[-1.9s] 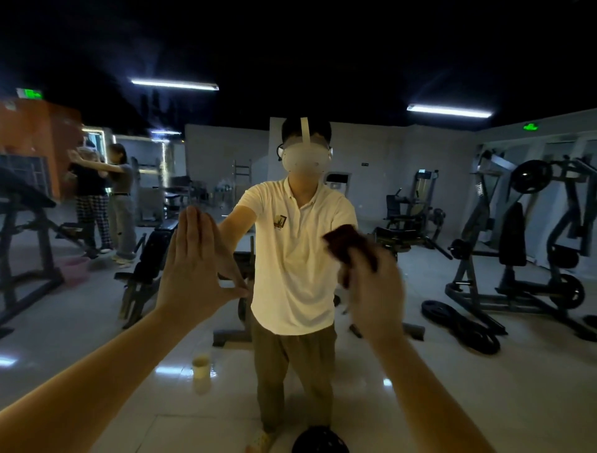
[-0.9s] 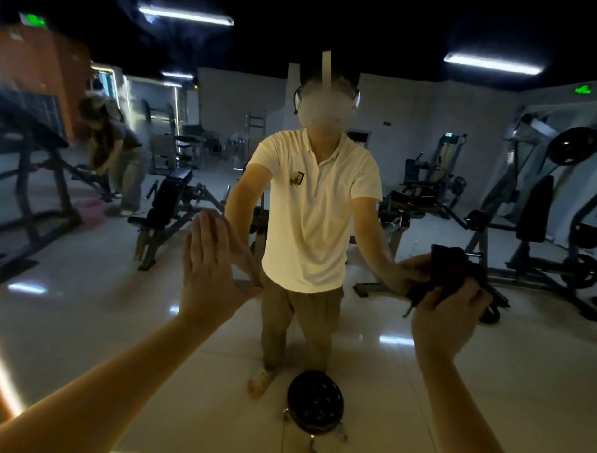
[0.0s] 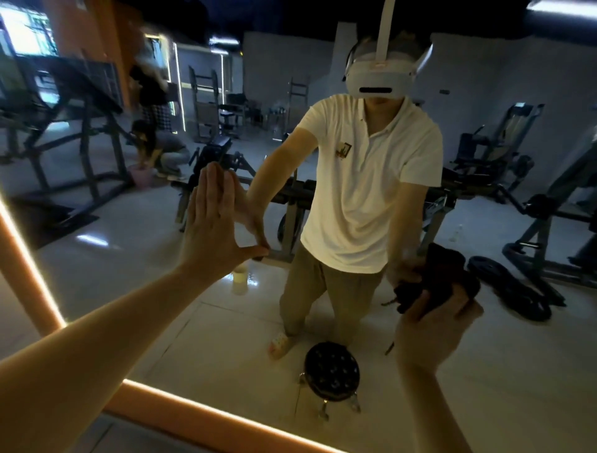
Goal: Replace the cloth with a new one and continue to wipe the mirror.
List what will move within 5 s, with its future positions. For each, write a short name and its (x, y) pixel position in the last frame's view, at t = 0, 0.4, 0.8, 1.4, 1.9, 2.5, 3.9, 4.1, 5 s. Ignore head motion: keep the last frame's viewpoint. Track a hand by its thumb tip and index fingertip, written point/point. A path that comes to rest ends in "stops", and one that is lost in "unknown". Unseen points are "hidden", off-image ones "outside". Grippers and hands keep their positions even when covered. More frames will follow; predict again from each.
dark maroon cloth: (438, 281) (316, 246) (169, 205) (172, 175) (269, 59) (205, 37) outside outside outside
left hand: (271, 251)/(222, 174) (211, 240)/(199, 171) (129, 202)/(84, 123) (124, 201)/(98, 132) (136, 206)/(92, 128) (109, 57)/outside outside outside outside
right hand: (430, 296)/(452, 286) (303, 258)/(320, 246) (170, 229)/(168, 205) (163, 195)/(169, 177) (265, 91)/(283, 61) (211, 53)/(190, 17) outside outside outside

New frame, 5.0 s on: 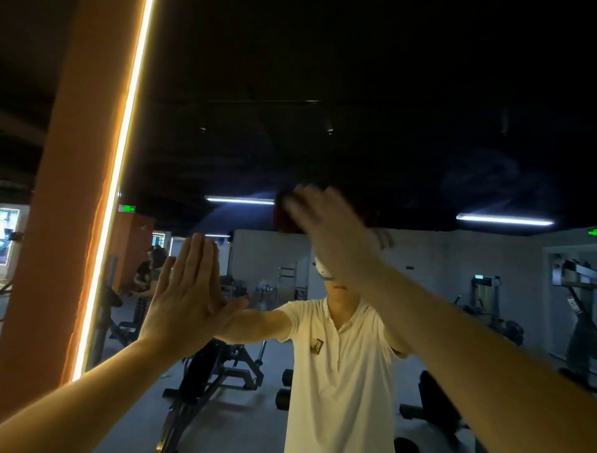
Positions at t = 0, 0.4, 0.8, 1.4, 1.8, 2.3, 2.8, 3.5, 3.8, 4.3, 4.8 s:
dark maroon cloth: (312, 210) (261, 248) (298, 176) (305, 216) (374, 244) (287, 415) (349, 370) (373, 408) outside outside outside
left hand: (243, 298)/(208, 241) (242, 299)/(210, 245) (242, 302)/(207, 244) (238, 303)/(205, 247) (239, 314)/(201, 242) (228, 403)/(208, 331) outside/(211, 363) outside/(208, 383) outside/(207, 395) outside/(206, 406) outside/(204, 407)
right hand: (315, 232)/(295, 193) (245, 277)/(236, 234) (285, 190)/(281, 154) (288, 240)/(285, 197) (366, 261)/(356, 219) (283, 446)/(257, 411) (334, 389)/(331, 344) (347, 421)/(355, 380) outside/(294, 437) outside/(351, 420) outside/(281, 448)

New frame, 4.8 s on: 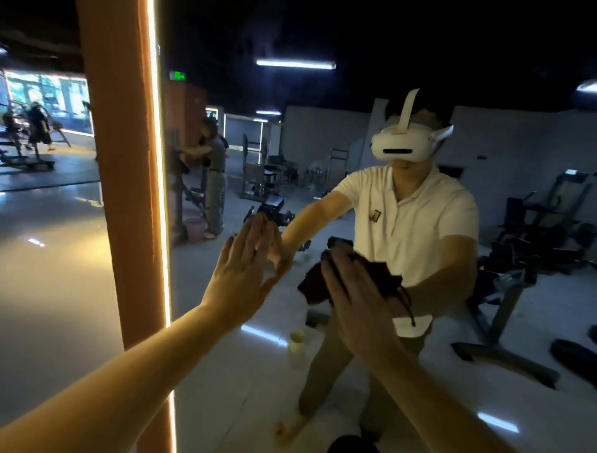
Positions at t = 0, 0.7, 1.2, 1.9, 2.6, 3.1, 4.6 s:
dark maroon cloth: (351, 281) (294, 162) (254, 120) (257, 107) (263, 47) (278, 29) (232, 117)
left hand: (280, 276)/(264, 223) (250, 206)/(220, 117) (235, 184)/(223, 120) (305, 108)/(275, 65) (286, 55)/(282, 22) (289, 23)/(283, 12) (228, 118)/(229, 105)
right hand: (342, 297)/(330, 258) (306, 179)/(289, 137) (244, 142)/(239, 101) (337, 138)/(346, 99) (332, 139)/(342, 95) stops

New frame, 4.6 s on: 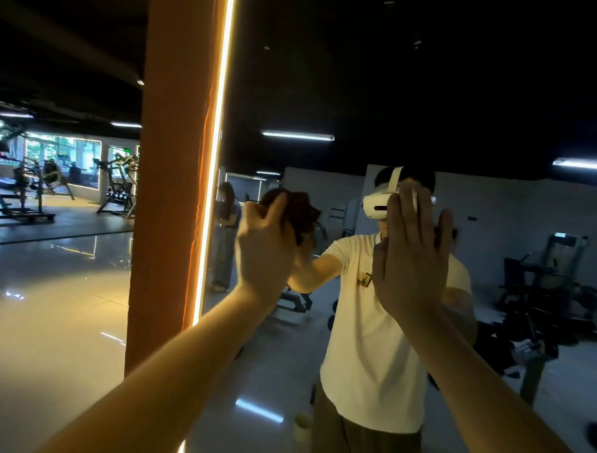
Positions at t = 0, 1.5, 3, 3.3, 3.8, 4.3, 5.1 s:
dark maroon cloth: (289, 211) (238, 272) (224, 324) (280, 346) (248, 367) (251, 387) (272, 369)
left hand: (287, 213)/(285, 198) (253, 291)/(252, 274) (233, 342)/(233, 328) (290, 364)/(290, 347) (263, 392)/(267, 377) (264, 425)/(266, 412) (283, 393)/(284, 370)
right hand: (387, 236)/(404, 194) (359, 312)/(402, 264) (364, 347)/(383, 295) (370, 399)/(395, 346) (373, 403)/(392, 349) stops

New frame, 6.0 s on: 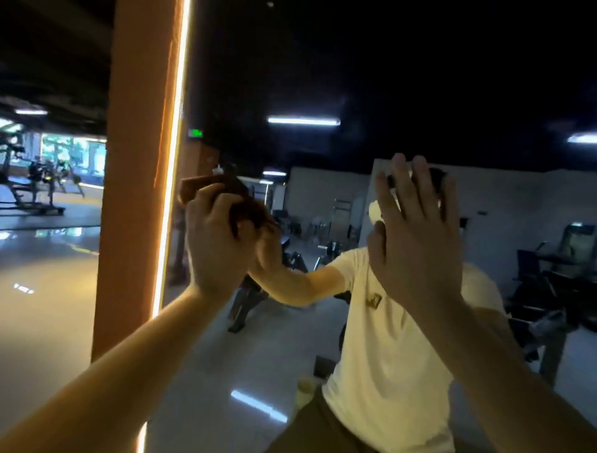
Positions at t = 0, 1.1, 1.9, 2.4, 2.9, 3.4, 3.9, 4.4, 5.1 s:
dark maroon cloth: (224, 200) (306, 292) (225, 226) (210, 243) (270, 326) (253, 340) (180, 288) (204, 329) (187, 359)
left hand: (242, 217)/(243, 207) (296, 334)/(310, 325) (229, 236)/(235, 217) (225, 258)/(225, 229) (268, 351)/(284, 321) (261, 356)/(262, 330) (181, 298)/(179, 279) (210, 342)/(214, 326) (188, 365)/(186, 354)
right hand: (382, 216)/(390, 169) (390, 293)/(388, 247) (385, 297)/(389, 248) (364, 333)/(380, 287) (357, 357)/(374, 312) stops

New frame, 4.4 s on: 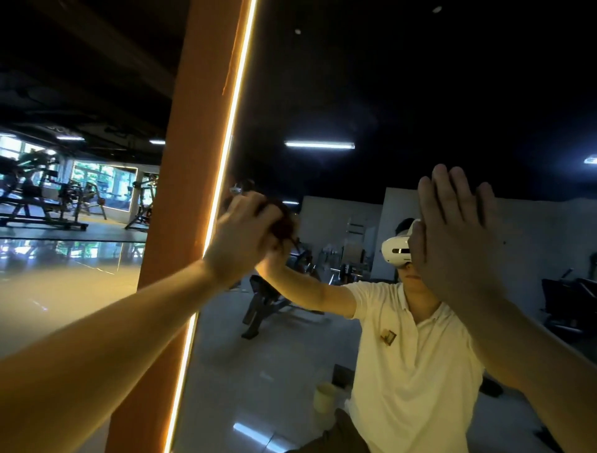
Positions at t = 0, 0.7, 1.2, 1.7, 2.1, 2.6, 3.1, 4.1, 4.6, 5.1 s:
dark maroon cloth: (263, 219) (243, 253) (357, 343) (220, 345) (297, 427) outside (325, 350) (421, 312) (448, 227) (415, 89)
left hand: (267, 233)/(273, 217) (243, 259)/(242, 248) (380, 378)/(382, 350) (224, 345)/(213, 340) outside outside (339, 368)/(339, 347) (399, 344)/(446, 320) (448, 255)/(476, 220) (429, 111)/(434, 70)
right hand: (421, 218)/(437, 176) (420, 218)/(435, 175) (405, 253)/(419, 208) (411, 379)/(418, 328) (399, 431)/(396, 374) outside/(476, 452) (502, 449)/(484, 396) (520, 296)/(508, 271) (548, 245)/(535, 218) (569, 189)/(587, 141)

